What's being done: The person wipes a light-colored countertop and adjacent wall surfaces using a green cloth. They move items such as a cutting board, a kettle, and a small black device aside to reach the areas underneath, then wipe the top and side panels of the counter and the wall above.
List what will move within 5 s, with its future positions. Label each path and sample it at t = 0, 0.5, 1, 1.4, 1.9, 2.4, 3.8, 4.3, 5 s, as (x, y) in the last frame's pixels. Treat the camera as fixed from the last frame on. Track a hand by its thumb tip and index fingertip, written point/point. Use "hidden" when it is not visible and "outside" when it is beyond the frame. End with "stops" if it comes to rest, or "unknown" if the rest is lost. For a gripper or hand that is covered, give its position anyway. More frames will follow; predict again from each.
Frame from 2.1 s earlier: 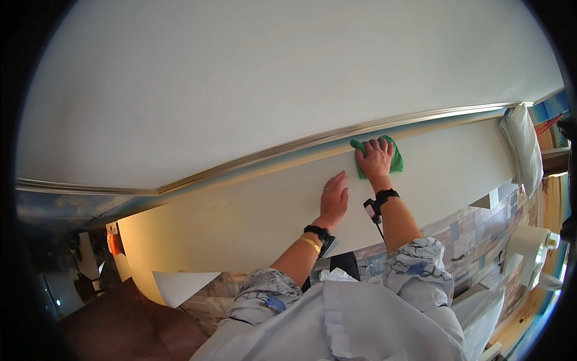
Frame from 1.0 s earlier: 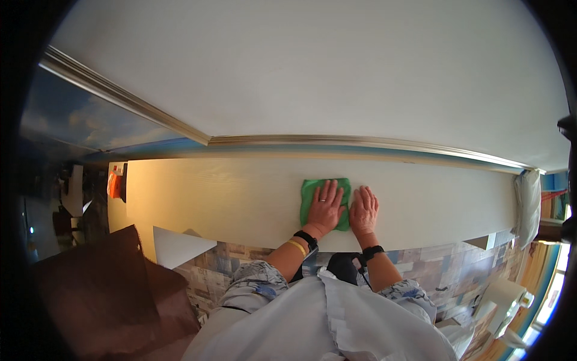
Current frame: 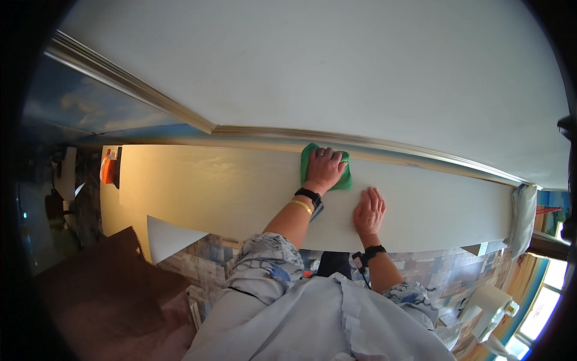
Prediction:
green cleaning cloth: (325, 168) (252, 174) (300, 214) (241, 213) (297, 230) (235, 213) (358, 170) (417, 192) (446, 208)
left hand: (342, 162)/(336, 157) (266, 166)/(254, 154) (315, 219)/(314, 200) (255, 207)/(242, 195) (305, 250)/(321, 232) (252, 216)/(248, 195) (374, 163)/(367, 152) (428, 196)/(426, 178) (417, 192)/(420, 178)
right hand: (363, 203)/(365, 190) (362, 202)/(364, 190) (364, 200)/(366, 189) (364, 201)/(366, 188) (366, 201)/(368, 189) (366, 201)/(369, 188) (387, 226)/(387, 215) (425, 243)/(428, 235) (434, 213)/(440, 201)

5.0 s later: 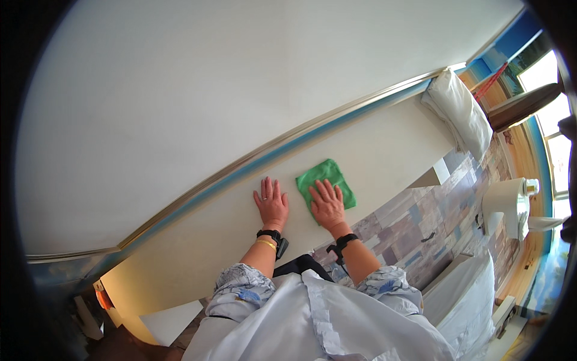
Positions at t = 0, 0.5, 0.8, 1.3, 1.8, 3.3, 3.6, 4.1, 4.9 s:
green cleaning cloth: (325, 188) (332, 153) (304, 167) (345, 157) (329, 166) (392, 181) (416, 159) (401, 154) (388, 127)
left hand: (284, 194)/(276, 181) (290, 198)/(280, 183) (290, 199)/(280, 184) (292, 199)/(282, 184) (288, 197)/(279, 184) (346, 171)/(344, 154) (345, 173)/(342, 156) (349, 175)/(345, 159) (354, 175)/(350, 159)
right hand: (314, 201)/(312, 186) (314, 155)/(318, 144) (283, 162)/(292, 162) (331, 162)/(335, 149) (316, 179)/(318, 161) (379, 191)/(387, 175) (405, 163)/(415, 152) (388, 159)/(394, 145) (376, 131)/(377, 117)

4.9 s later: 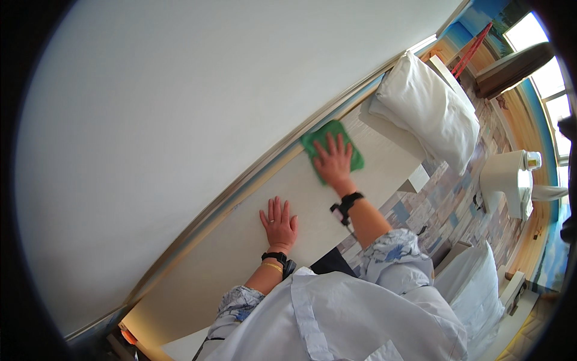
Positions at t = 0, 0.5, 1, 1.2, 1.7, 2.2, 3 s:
green cleaning cloth: (332, 150) (340, 146) (288, 180) (323, 156) (330, 193) (379, 165) (396, 168)
right hand: (316, 159)/(316, 142) (330, 148)/(334, 131) (273, 182)/(274, 176) (310, 154)/(310, 142) (320, 199)/(319, 181) (372, 162)/(377, 148) (393, 162)/(401, 151)

